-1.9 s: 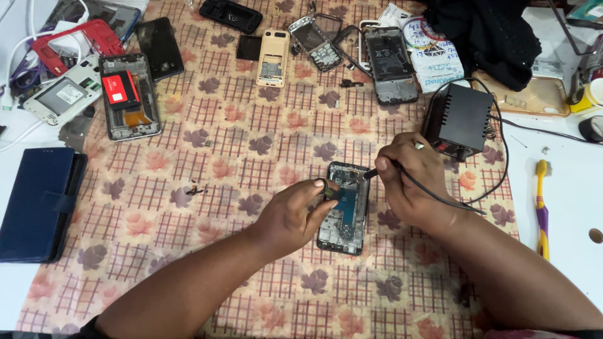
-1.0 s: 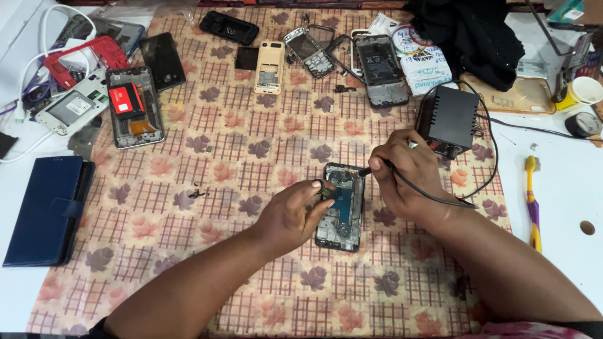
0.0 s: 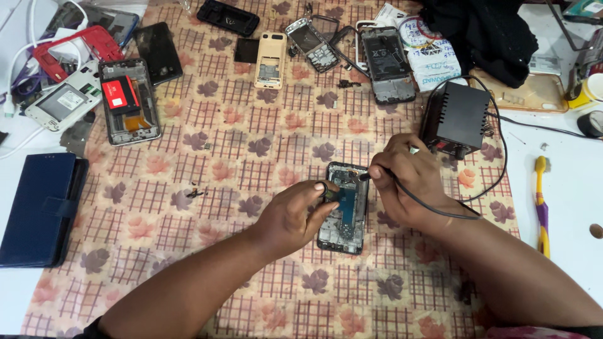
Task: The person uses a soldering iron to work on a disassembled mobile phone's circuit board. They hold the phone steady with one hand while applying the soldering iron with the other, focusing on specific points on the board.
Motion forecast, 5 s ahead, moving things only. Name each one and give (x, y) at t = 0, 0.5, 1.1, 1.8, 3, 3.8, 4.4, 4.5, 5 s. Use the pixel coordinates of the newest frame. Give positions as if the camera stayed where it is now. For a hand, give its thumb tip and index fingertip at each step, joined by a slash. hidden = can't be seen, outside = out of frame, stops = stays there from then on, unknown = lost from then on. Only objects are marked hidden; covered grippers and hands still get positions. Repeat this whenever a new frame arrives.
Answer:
black corded soldering iron: (368, 175) (365, 176) (370, 177) (377, 157) (373, 169) (372, 173) stops
right hand: (371, 165)/(375, 165) (369, 166)/(374, 168) (373, 166)/(379, 167) (381, 144)/(386, 144) (375, 152)/(380, 153) (375, 158)/(381, 155) (372, 163)/(377, 161) stops

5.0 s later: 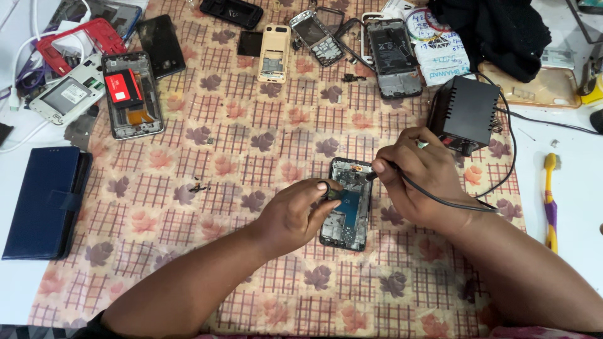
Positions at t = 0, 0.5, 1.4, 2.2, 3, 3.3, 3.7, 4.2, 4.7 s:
right hand: (377, 161)/(381, 159) (376, 160)/(381, 159) (381, 150)/(386, 147) (375, 159)/(381, 159) (381, 154)/(385, 151) (377, 156)/(381, 151) (375, 162)/(377, 161) (378, 156)/(383, 154) (376, 158)/(380, 156)

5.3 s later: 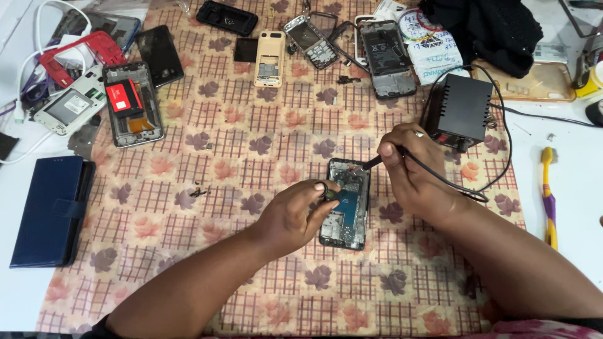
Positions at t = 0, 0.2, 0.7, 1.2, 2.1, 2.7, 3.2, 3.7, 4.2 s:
black corded soldering iron: (376, 161) (373, 163) (368, 167) (371, 168) (367, 174) (368, 173) (369, 172) (375, 163) (377, 158)
right hand: (385, 145)/(386, 143) (378, 148)/(380, 147) (373, 152)/(376, 153) (375, 156)/(378, 153) (371, 164)/(372, 164) (373, 162)/(376, 163) (373, 161)/(376, 161) (383, 147)/(384, 145) (384, 139)/(383, 141)

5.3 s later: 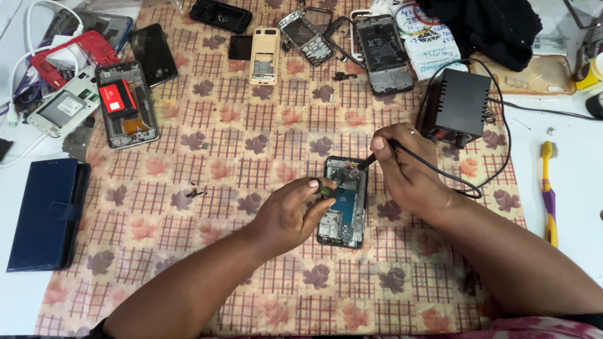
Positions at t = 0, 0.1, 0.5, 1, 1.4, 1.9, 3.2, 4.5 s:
black corded soldering iron: (370, 159) (370, 160) (360, 173) (370, 160) (371, 162) (365, 169) (367, 167) (373, 165)
right hand: (378, 141)/(379, 140) (377, 142)/(378, 141) (365, 161)/(368, 160) (376, 142)/(377, 141) (378, 144)/(379, 141) (368, 153)/(372, 152) (369, 153)/(372, 152) (375, 147)/(378, 146)

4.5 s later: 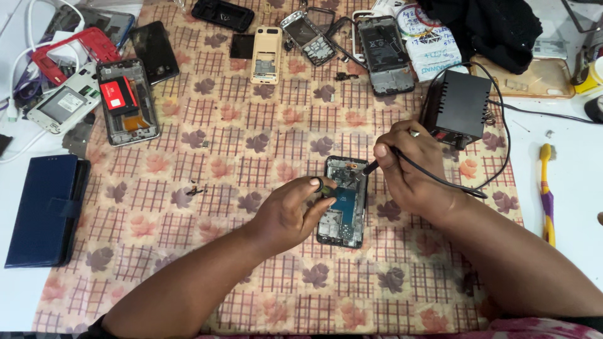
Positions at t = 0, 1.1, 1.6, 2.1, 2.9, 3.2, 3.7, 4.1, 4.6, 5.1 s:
black corded soldering iron: (374, 165) (369, 167) (372, 164) (373, 164) (361, 179) (375, 159) (377, 154) (377, 155) (376, 156) (373, 160)
right hand: (377, 147)/(380, 146) (371, 154)/(374, 151) (376, 144)/(379, 145) (377, 144)/(380, 145) (366, 172)/(369, 175) (384, 134)/(378, 143) (389, 126)/(386, 134) (386, 129)/(384, 134) (386, 133)/(384, 136) (382, 139)/(383, 141)

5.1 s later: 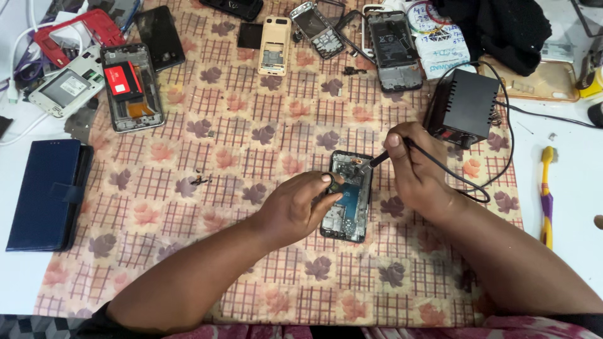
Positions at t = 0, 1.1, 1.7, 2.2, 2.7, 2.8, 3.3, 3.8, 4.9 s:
black corded soldering iron: (382, 157) (376, 163) (378, 163) (375, 167) (383, 160) (383, 161) (378, 164) (375, 168) (372, 170)
right hand: (392, 137)/(392, 139) (385, 145)/(387, 146) (385, 144)/(387, 144) (383, 149)/(384, 148) (392, 139)/(392, 140) (391, 140)/(391, 141) (386, 143)/(387, 145) (381, 150)/(385, 152) (376, 153)/(382, 158)

